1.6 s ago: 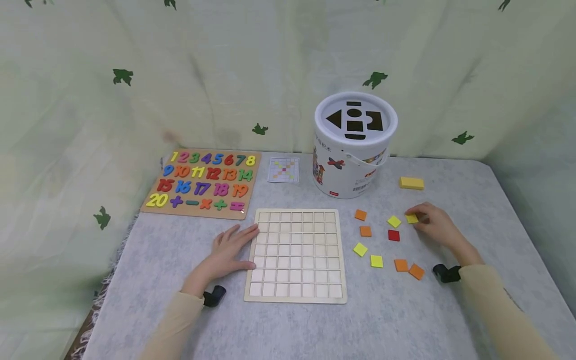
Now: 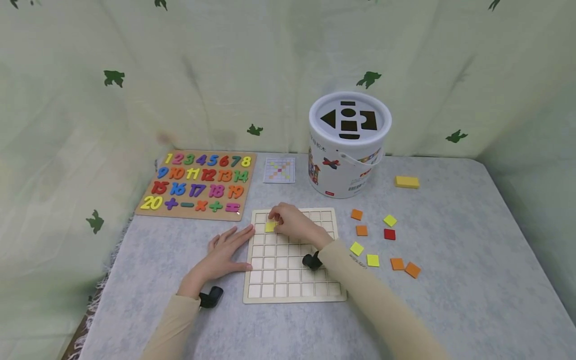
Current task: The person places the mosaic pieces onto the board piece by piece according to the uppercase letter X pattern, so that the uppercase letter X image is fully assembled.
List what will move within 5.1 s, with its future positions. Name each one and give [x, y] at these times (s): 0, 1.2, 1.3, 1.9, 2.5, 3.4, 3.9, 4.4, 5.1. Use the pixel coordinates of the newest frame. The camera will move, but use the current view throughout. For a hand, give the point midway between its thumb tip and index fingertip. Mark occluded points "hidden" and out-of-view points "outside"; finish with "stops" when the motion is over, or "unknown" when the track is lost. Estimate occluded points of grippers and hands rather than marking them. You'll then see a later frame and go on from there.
orange square tile: [356, 214] [339, 218] [328, 223] [316, 226] stops
yellow square tile: [390, 220] [390, 220] [390, 220] [390, 220] [389, 220] [338, 222] [281, 238] stops
right hand: [265, 224] [328, 220] [319, 224] [313, 222] [382, 216] [327, 224] [273, 239] [305, 228] [342, 230]

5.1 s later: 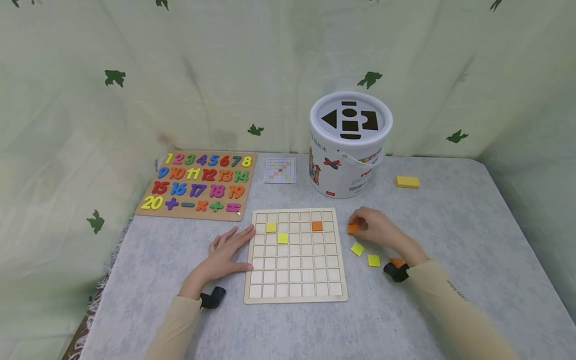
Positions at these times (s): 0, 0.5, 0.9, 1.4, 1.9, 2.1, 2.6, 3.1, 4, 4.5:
orange square tile: [353, 228] [306, 237] stops
red square tile: [390, 234] [390, 234] [390, 234] [390, 234] [334, 236] [307, 244] [294, 249] stops
orange square tile: [398, 262] [398, 262] [398, 262] [398, 262] [398, 262] [398, 262] [398, 262] [398, 262] [380, 256] [297, 260]
right hand: [343, 230] [298, 237] [316, 231] [378, 236] [322, 239] [296, 247] [287, 248] [363, 241] [371, 257] [289, 260]

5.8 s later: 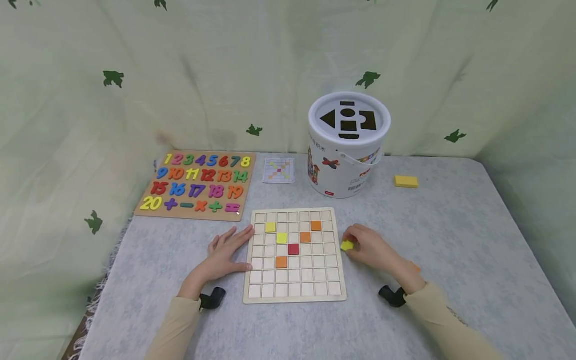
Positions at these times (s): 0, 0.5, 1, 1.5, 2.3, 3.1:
yellow square tile: [347, 245] [306, 261] [308, 262] [308, 262] [308, 262] hidden
orange square tile: [418, 267] [418, 267] [414, 267] [411, 268] [302, 265] [269, 276]
right hand: [336, 248] [298, 262] [345, 251] [396, 266] [291, 268] [264, 272]

